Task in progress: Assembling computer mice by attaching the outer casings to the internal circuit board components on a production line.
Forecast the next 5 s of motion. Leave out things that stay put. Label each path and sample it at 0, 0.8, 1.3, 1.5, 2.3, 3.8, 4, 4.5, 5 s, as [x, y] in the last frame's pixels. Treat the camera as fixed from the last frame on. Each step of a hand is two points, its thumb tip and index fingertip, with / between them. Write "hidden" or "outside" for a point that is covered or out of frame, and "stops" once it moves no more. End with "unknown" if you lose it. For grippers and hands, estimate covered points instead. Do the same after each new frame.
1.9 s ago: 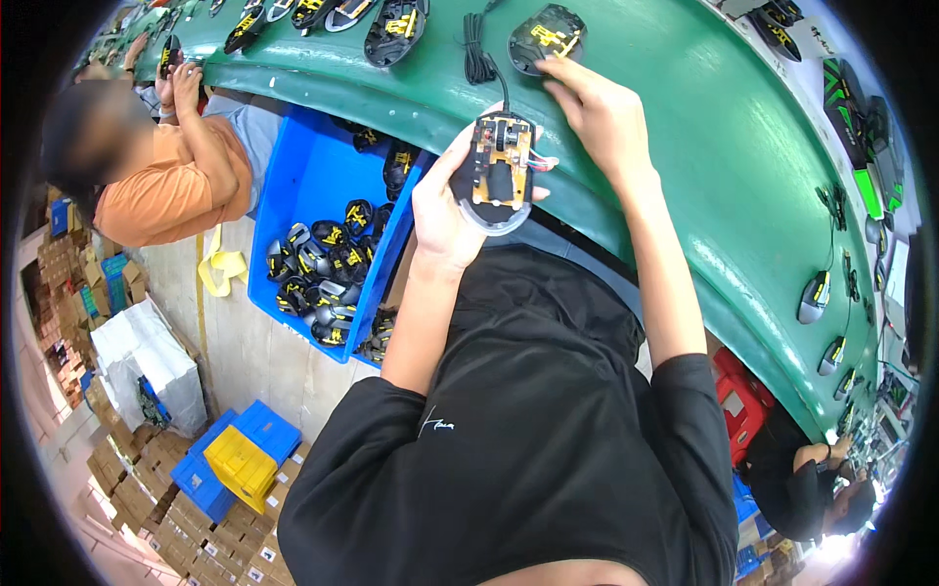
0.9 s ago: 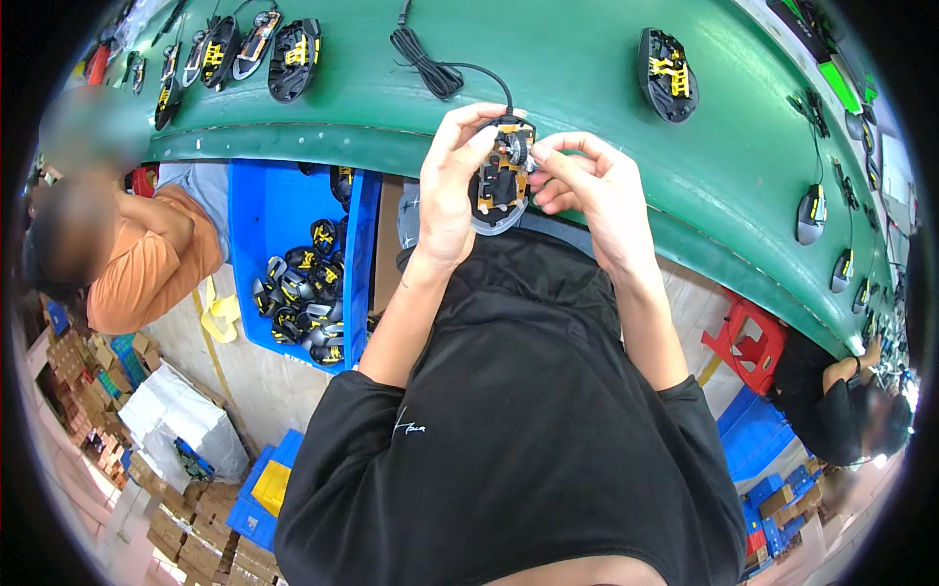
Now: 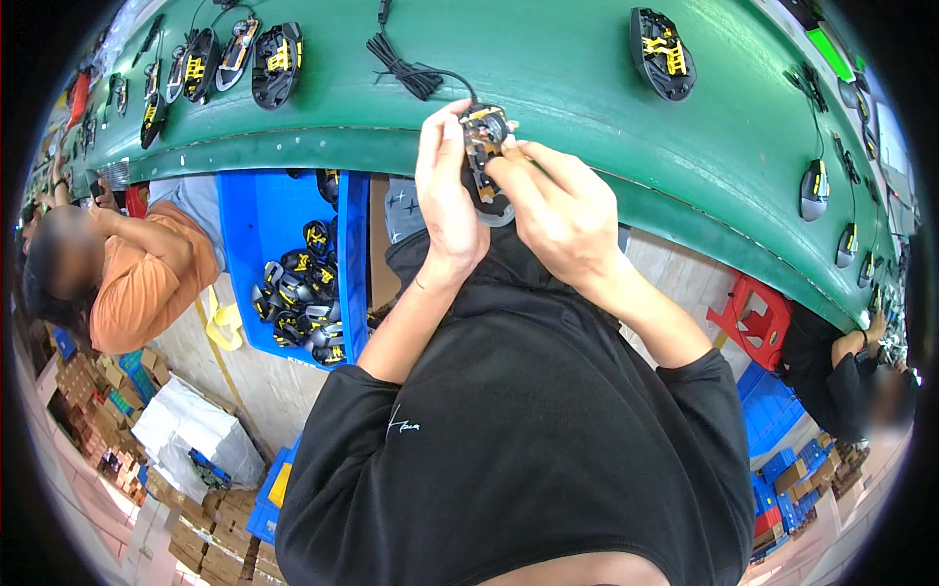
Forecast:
wired mouse base with circuit board: [487, 161] [479, 154] [491, 157] [496, 161] [485, 161] [517, 161] [508, 164] [515, 177] hidden
black and yellow mouse top shell: [663, 54] [663, 54] [663, 54] [684, 68] [651, 91] [519, 177] [512, 180] [523, 166] [808, 120]
left hand: [447, 118]/[471, 101] [497, 128]/[461, 94] [495, 139]/[480, 90] [502, 143]/[487, 95] [488, 147]/[483, 99] [522, 191]/[510, 146] [512, 188]/[500, 148] [434, 134]/[470, 118] [442, 133]/[459, 108]
right hand: [510, 188]/[504, 162] [523, 192]/[512, 161] [689, 99]/[705, 86] [645, 72]/[731, 64] [644, 102]/[670, 80] [547, 192]/[549, 143] [538, 190]/[543, 149] [509, 221]/[550, 147] [828, 162]/[815, 133]

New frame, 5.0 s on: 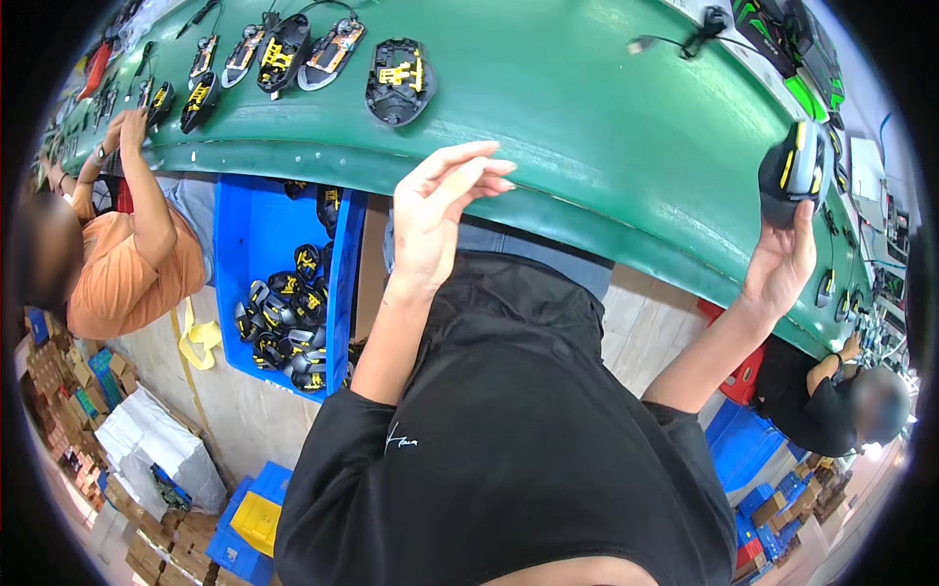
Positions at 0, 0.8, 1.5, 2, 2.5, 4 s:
black and yellow mouse top shell: [794, 171] [749, 228] [775, 215] stops
wired mouse base with circuit board: [332, 53] [332, 53] [358, 41] [376, 90] [365, 110] [489, 200]
left hand: [477, 166]/[492, 145] [330, 81]/[332, 68] [373, 56]/[345, 29] [396, 79]/[350, 67] [393, 96]/[362, 79] [502, 152]/[532, 152]
right hand: [808, 206]/[797, 181] [730, 234]/[766, 239] unknown

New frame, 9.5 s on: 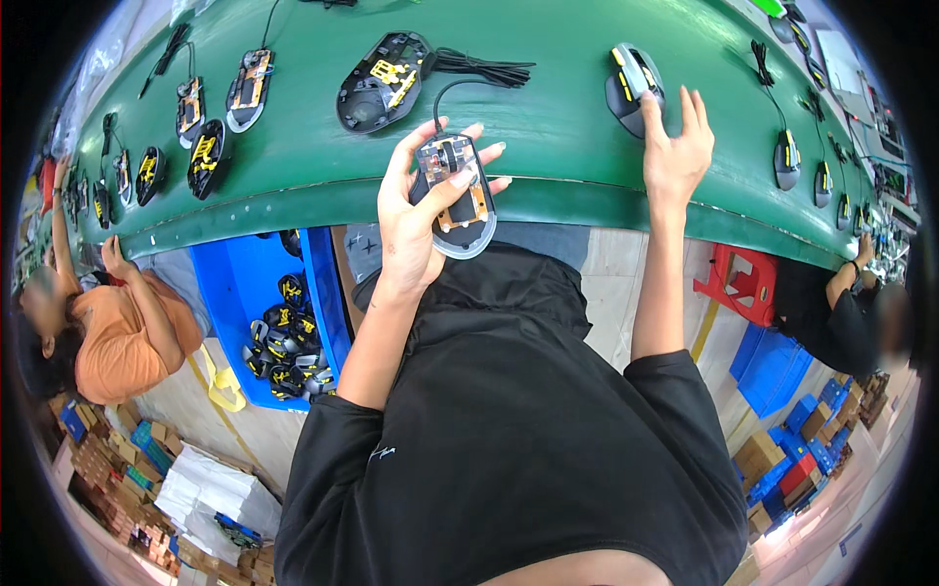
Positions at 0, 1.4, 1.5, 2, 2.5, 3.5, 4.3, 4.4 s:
wired mouse base with circuit board: [455, 193] [497, 181] [515, 182] [507, 207] [504, 202] hidden hidden hidden
black and yellow mouse top shell: [635, 89] [489, 210] [507, 207] [500, 230] [498, 197] [780, 102] [722, 129] [723, 126]
wired mouse base with circuit board: [249, 88] [249, 88] [249, 88] [249, 88] [249, 88] [249, 88] [314, 59] [314, 60]
left hand: [466, 169]/[447, 121] [495, 195]/[482, 145] [504, 210]/[494, 157] [510, 236]/[495, 193] [428, 174]/[454, 147] [399, 146]/[429, 148] [330, 65]/[280, 51] [329, 65]/[280, 50]
right hand: [640, 96]/[684, 89] [532, 196]/[527, 148] [540, 203]/[541, 154] [524, 234]/[535, 189] [525, 246]/[552, 198] [814, 150]/[792, 126] [700, 143]/[739, 142] [705, 138]/[744, 139]

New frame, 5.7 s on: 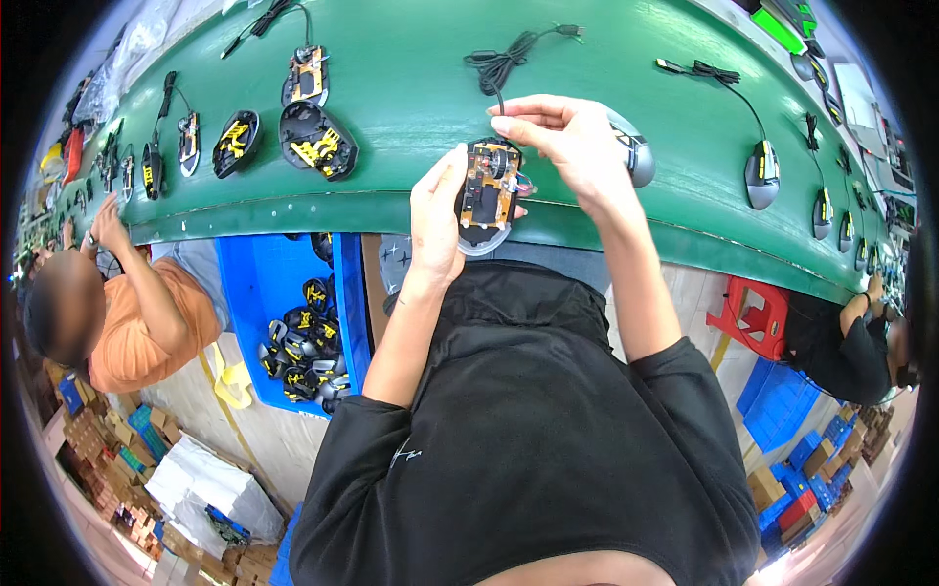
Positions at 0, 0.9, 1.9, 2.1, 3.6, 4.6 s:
wired mouse base with circuit board: [487, 193] [470, 209] [449, 201] [447, 198] [422, 184] [391, 213]
black and yellow mouse top shell: [631, 151] [631, 151] [631, 151] [631, 151] [504, 174] [431, 220]
left hand: [456, 150]/[500, 152] [449, 164]/[486, 170] [425, 154]/[450, 136] [422, 155]/[446, 128] [445, 163]/[424, 125] [439, 224]/[426, 176]
right hand: [499, 123]/[501, 112] [494, 152]/[497, 146] [489, 182]/[499, 162] [487, 177]/[491, 151] [480, 179]/[500, 131] [467, 175]/[472, 144]

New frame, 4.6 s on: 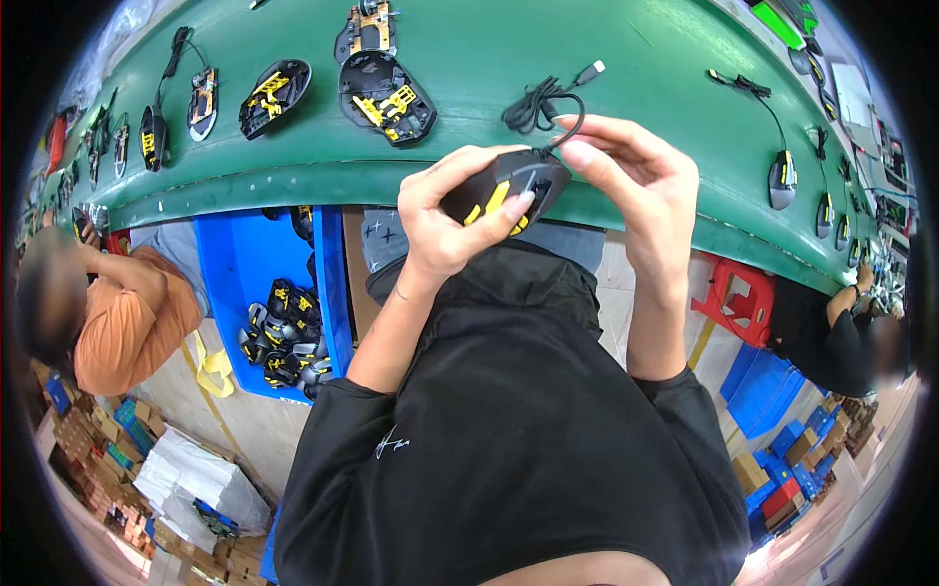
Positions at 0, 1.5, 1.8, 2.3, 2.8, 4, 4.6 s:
wired mouse base with circuit board: [511, 179] [495, 193] [488, 200] [474, 191] [468, 181] [439, 203] hidden
black and yellow mouse top shell: [506, 193] [491, 208] [485, 214] [472, 205] [465, 195] [443, 192] [746, 130]
left hand: [524, 198]/[511, 148] [525, 225]/[501, 180] [524, 226]/[497, 183] [508, 216]/[482, 175] [503, 202]/[479, 163] [353, 166]/[380, 128] [405, 129]/[405, 121]
right hand: [569, 152]/[570, 123] [529, 220]/[540, 182] [532, 193]/[530, 175] [513, 197]/[517, 167] [516, 172]/[511, 152] [456, 251]/[487, 181] [770, 161]/[758, 155]

